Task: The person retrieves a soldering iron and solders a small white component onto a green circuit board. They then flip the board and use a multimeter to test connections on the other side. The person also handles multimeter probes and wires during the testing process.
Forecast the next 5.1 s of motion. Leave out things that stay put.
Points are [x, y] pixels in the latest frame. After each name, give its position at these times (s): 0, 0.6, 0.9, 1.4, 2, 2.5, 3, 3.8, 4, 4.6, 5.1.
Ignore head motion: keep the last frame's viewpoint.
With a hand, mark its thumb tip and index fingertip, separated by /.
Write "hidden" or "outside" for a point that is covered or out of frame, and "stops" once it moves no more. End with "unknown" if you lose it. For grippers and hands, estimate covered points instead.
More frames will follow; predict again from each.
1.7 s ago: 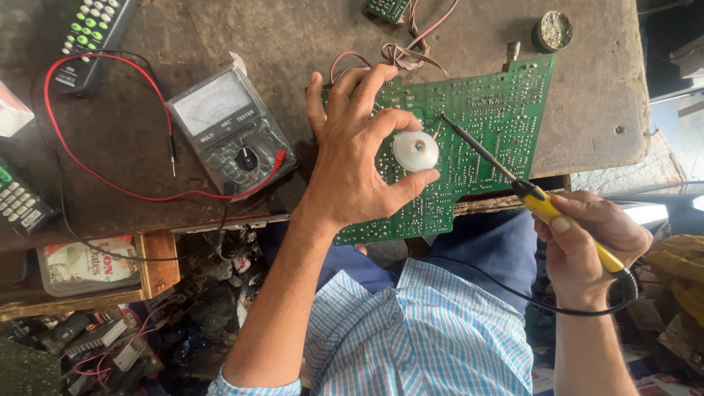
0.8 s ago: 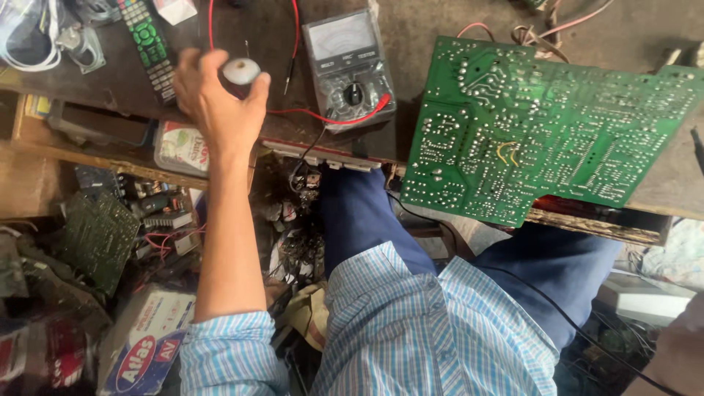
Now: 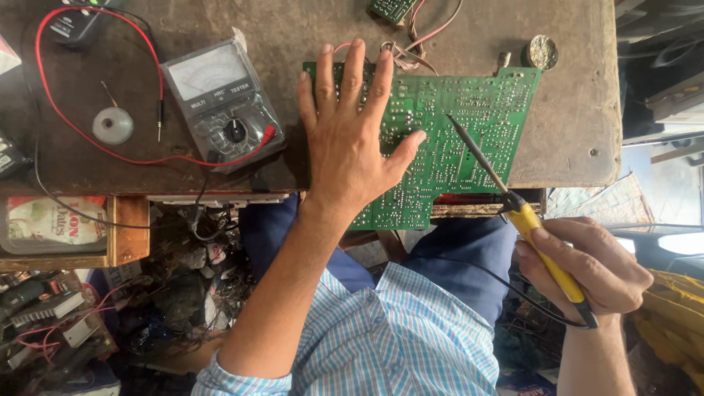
yellow-handled soldering iron: [519, 212] [506, 204] [506, 202] [516, 194] [512, 206] [505, 200] [596, 169] [492, 214] [492, 213] [542, 153] [576, 112]
right hand: [520, 236]/[539, 224] [509, 228]/[522, 218] [507, 228]/[522, 217] [518, 214]/[528, 215] [520, 226]/[531, 220] [509, 220]/[519, 211] [583, 194]/[590, 192] [496, 230]/[504, 221] [495, 232]/[499, 223] [678, 143]/[671, 131] [634, 103]/[614, 122]

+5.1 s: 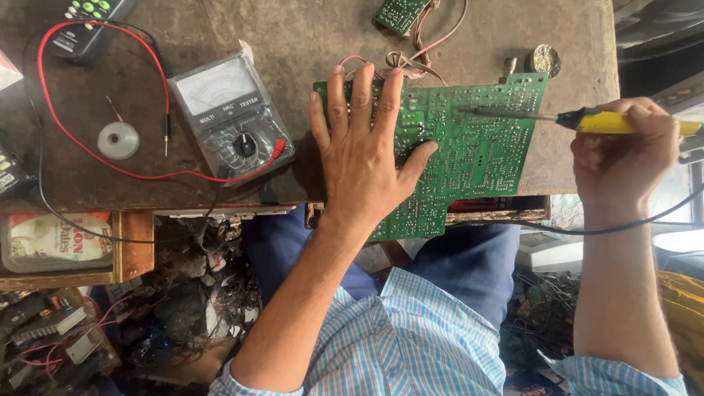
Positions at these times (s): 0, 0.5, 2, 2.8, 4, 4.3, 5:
yellow-handled soldering iron: [581, 120] [567, 122] [573, 213] [508, 205] [536, 220] [522, 207] [519, 193]
left hand: [434, 147]/[394, 71] [433, 149]/[395, 71] [426, 165]/[394, 71] stops
right hand: [638, 112]/[618, 130] [621, 114]/[598, 129] [610, 244]/[606, 223] [521, 227]/[529, 219] [558, 240]/[557, 231] [555, 228]/[542, 220] [554, 208]/[539, 201]

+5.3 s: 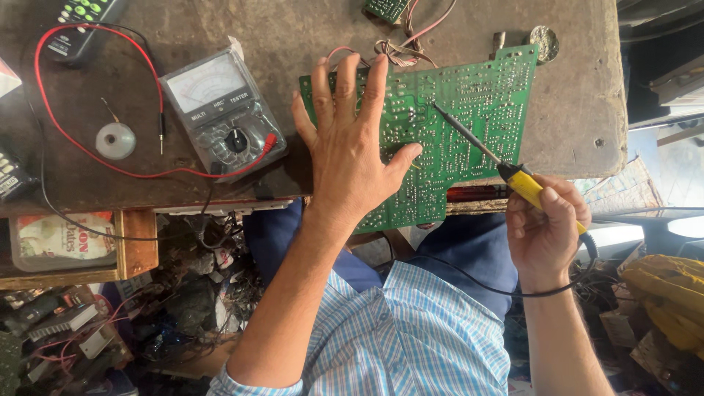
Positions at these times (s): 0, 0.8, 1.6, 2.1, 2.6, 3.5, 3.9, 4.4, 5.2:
yellow-handled soldering iron: [516, 178] [500, 174] [672, 211] [494, 222] [483, 211] [489, 207] [500, 214] [487, 207] [681, 217]
large green and brown circuit board: [420, 140] [408, 134] [403, 132] [411, 142] [415, 145] [416, 145] [416, 144] [414, 145] [409, 142]
left hand: [417, 153]/[378, 61] [404, 155]/[367, 69] [239, 340]/[204, 302] [371, 170]/[330, 71] [375, 170]/[343, 67] stops
right hand: [552, 192]/[536, 185] [536, 186]/[522, 177] [680, 232]/[682, 219] [503, 238]/[521, 231] [488, 227]/[505, 221] [499, 223]/[510, 221] [509, 229]/[520, 229] [500, 224]/[509, 224] [671, 262]/[662, 232]

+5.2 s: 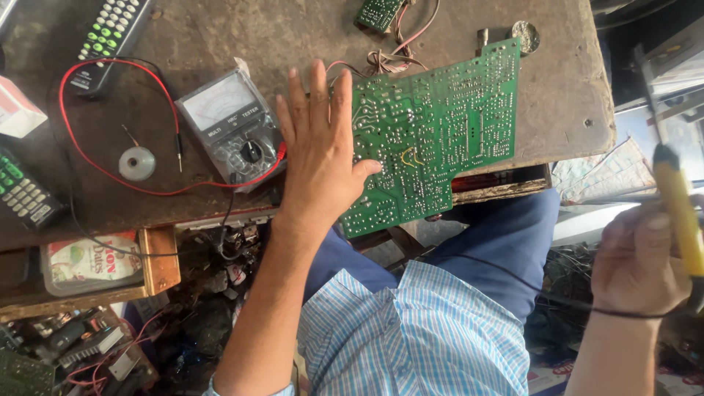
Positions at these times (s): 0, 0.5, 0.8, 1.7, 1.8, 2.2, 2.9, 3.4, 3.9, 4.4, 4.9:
yellow-handled soldering iron: [671, 181] [605, 250] [465, 219] hidden hidden hidden hidden hidden hidden hidden hidden
large green and brown circuit board: [410, 137] [413, 135] [413, 135] [413, 135] [413, 135] [416, 138] [410, 136] [416, 130] [420, 116] [423, 102] [411, 127]
left hand: [380, 164]/[347, 73] [341, 174]/[326, 190] [301, 193]/[274, 229] [294, 138]/[278, 119] [294, 124]/[277, 93] [301, 118]/[298, 99] [284, 94]/[269, 68] [300, 128]/[295, 111] outside [317, 149]/[324, 152] [327, 179]/[335, 161]
right hand: [668, 224]/[656, 198] [591, 258]/[599, 235] [459, 224]/[451, 219] [488, 231]/[481, 225] [518, 195]/[510, 190] [518, 62]/[510, 42] [521, 69]/[519, 53] [530, 57]/[520, 28] [581, 0]/outside [532, 151]/[535, 157] [485, 191]/[489, 192]

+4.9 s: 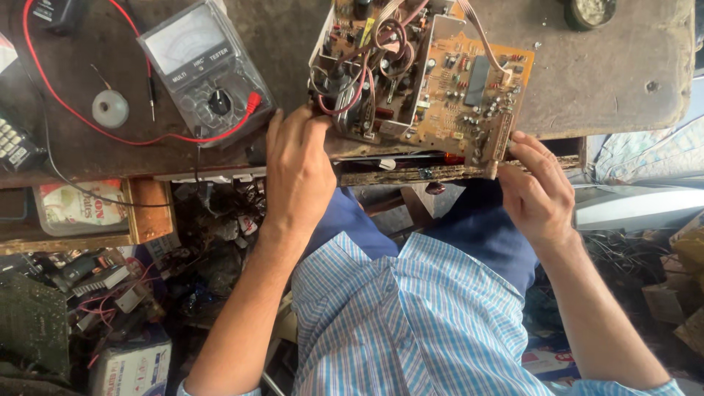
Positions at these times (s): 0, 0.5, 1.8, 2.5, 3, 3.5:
large green and brown circuit board: [418, 79] [414, 83] [388, 98] [386, 97] [381, 81] [360, 50]
tiny electronic component: hidden hidden hidden hidden [349, 83] [425, 154]
left hand: [316, 136]/[325, 116] [369, 192]/[364, 180] [349, 97]/[343, 89] [354, 94]/[350, 84] [351, 91]/[344, 89] [417, 147]/[421, 147]
right hand: [502, 163]/[506, 165] [490, 186]/[512, 159] [484, 174]/[504, 148] [483, 173]/[501, 148] [438, 163]/[461, 127] [449, 174]/[443, 162]

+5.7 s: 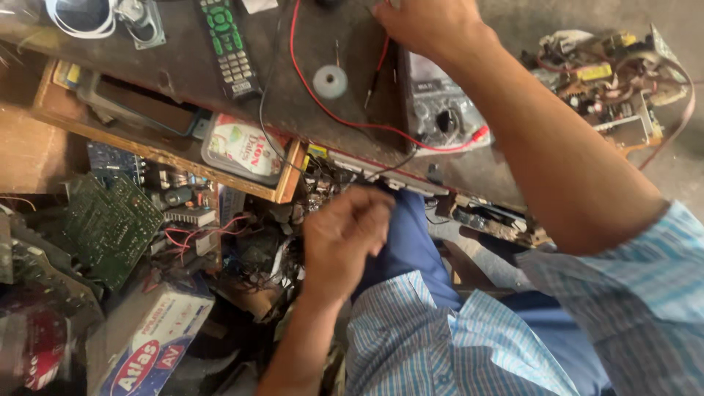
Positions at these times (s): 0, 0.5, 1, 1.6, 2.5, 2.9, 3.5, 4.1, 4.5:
grey analog multimeter: [442, 99] [442, 99] [442, 99] [442, 99] [442, 99] [454, 122] [471, 157] stops
multimeter probes with red and black leads: hidden hidden outside [527, 265] [491, 249] [535, 275] [637, 273] [559, 238] [548, 235]
tiny electronic component: hidden hidden hidden [521, 315] hidden hidden hidden [520, 250] [523, 252]
left hand: [381, 211]/[388, 204] [251, 227]/[260, 215] [446, 332]/[451, 324] [515, 309]/[525, 308] [478, 206]/[489, 185] unknown

